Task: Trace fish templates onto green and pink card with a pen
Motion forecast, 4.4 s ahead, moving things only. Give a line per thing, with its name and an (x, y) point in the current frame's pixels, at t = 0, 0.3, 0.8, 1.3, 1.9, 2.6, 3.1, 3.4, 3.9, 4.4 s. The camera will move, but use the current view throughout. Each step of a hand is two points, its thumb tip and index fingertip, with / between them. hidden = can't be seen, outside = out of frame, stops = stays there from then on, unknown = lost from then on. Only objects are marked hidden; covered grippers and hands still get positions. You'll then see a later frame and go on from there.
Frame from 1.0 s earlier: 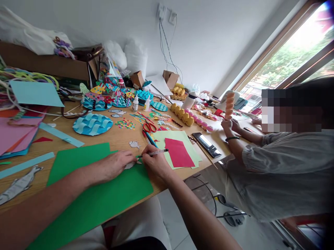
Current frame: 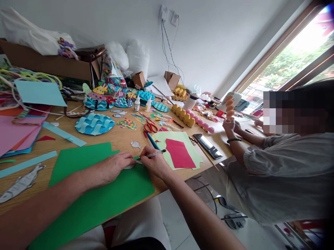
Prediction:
clear pen with black tip: (152, 155) (149, 155) (144, 154) (142, 154) (144, 153) (146, 154) (140, 153) (140, 153) (138, 152) (141, 161)
left hand: (128, 165)/(134, 169) (125, 166)/(134, 170) (125, 168)/(138, 167) (118, 174)/(135, 169) (119, 174)/(135, 168) (118, 174)/(135, 165) stops
right hand: (143, 159)/(143, 160) (142, 158)/(140, 159) (137, 158)/(136, 158) (135, 157)/(133, 159) (138, 157)/(137, 158) (140, 158)/(138, 158) (134, 158)/(132, 158) (134, 158)/(131, 158) stops

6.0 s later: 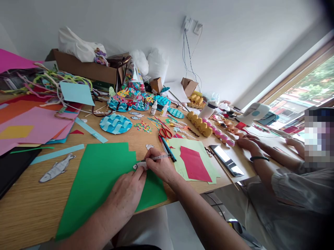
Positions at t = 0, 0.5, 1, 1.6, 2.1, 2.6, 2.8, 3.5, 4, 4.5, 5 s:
clear pen with black tip: (157, 158) (155, 158) (155, 158) (151, 156) (148, 156) (154, 155) (154, 155) (147, 156) (147, 156) stops
right hand: (149, 161)/(147, 161) (147, 161)/(146, 162) (146, 161)/(145, 162) (142, 162)/(140, 162) (140, 163)/(138, 164) (147, 159)/(145, 160) (147, 159)/(145, 160) (140, 163)/(138, 164) stops

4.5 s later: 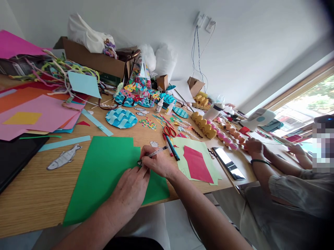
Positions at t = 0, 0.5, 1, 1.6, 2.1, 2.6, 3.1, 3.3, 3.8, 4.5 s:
clear pen with black tip: (153, 154) (155, 154) (154, 155) (153, 155) (153, 155) (153, 155) (155, 155) (158, 153) (162, 162) (173, 164)
left hand: (141, 176)/(148, 173) (141, 176)/(149, 171) (141, 177)/(149, 173) (141, 176)/(149, 173) (142, 175)/(149, 171) (142, 175)/(150, 172) (141, 175)/(149, 171) (141, 176)/(150, 170) (142, 172)/(151, 169) (142, 162)/(144, 170)
right hand: (144, 161)/(143, 161) (146, 160)/(144, 160) (145, 161)/(143, 161) (145, 161)/(143, 162) (145, 161)/(143, 162) (145, 162)/(144, 163) (146, 161)/(144, 161) (148, 157)/(146, 158) (153, 156)/(152, 156) (161, 166)/(159, 166)

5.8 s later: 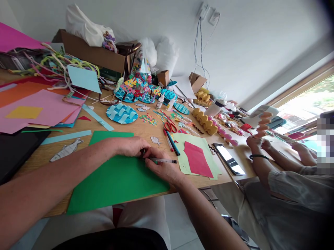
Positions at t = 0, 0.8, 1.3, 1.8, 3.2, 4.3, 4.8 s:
clear pen with black tip: (162, 160) (166, 161) (167, 161) (168, 162) (168, 163) (153, 185) (191, 178)
white fish template with black gill stripe: (142, 153) (146, 157) (147, 157) (149, 157) (157, 151) hidden hidden
left hand: (138, 154)/(142, 159) (141, 156)/(145, 161) (141, 156)/(145, 160) (139, 155)/(145, 161) (151, 155)/(151, 157) unknown
right hand: (147, 161)/(145, 162) (153, 162)/(151, 163) (154, 163)/(152, 164) (159, 158)/(155, 153) (163, 153)/(158, 150) (143, 166)/(136, 165) (180, 160)/(178, 157)

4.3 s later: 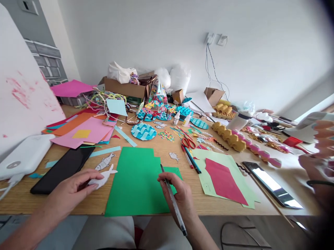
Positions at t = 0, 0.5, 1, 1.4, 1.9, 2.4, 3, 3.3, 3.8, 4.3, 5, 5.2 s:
clear pen with black tip: (173, 200) (214, 199) (208, 208) (203, 208) (201, 210) (203, 211) (200, 211) (201, 211) (196, 205) (188, 193) (183, 193) (193, 198)
grey fish template with drawn fins and scales: (105, 162) (105, 162) (105, 162) (108, 161) (108, 158) (109, 157) (110, 156) (115, 154) (172, 191) (171, 185) stops
right hand: (163, 180)/(158, 179) (200, 178)/(198, 175) (195, 188)/(192, 184) (191, 188)/(186, 186) (191, 189)/(185, 186) (191, 190)/(187, 187) (189, 190)/(184, 187) (190, 190)/(186, 187) (182, 188)/(182, 182) (180, 183)/(178, 177) (179, 183)/(176, 176) (186, 185)/(182, 179)

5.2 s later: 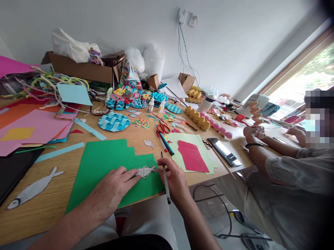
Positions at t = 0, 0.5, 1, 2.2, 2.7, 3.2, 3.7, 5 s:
clear pen with black tip: (165, 178) (166, 178) (162, 180) (161, 180) (166, 169) (164, 170) (162, 169) (158, 173)
grey fish template with drawn fins and scales: (145, 171) (146, 171) (145, 171) (145, 172) (143, 172) (143, 173) (143, 172) (137, 171)
left hand: (129, 182)/(143, 177) (127, 183)/(145, 177) (128, 182)/(144, 175) (133, 171)/(141, 179) (139, 169)/(140, 178) (140, 170)/(140, 179) (141, 171)/(140, 179) (137, 169)/(136, 178)
right hand: (160, 168)/(156, 164) (160, 170)/(156, 166) (156, 173)/(151, 168) (155, 171)/(152, 169) (153, 176)/(149, 177) (152, 177)/(147, 179) (151, 177)/(146, 179) (143, 177)/(140, 177)

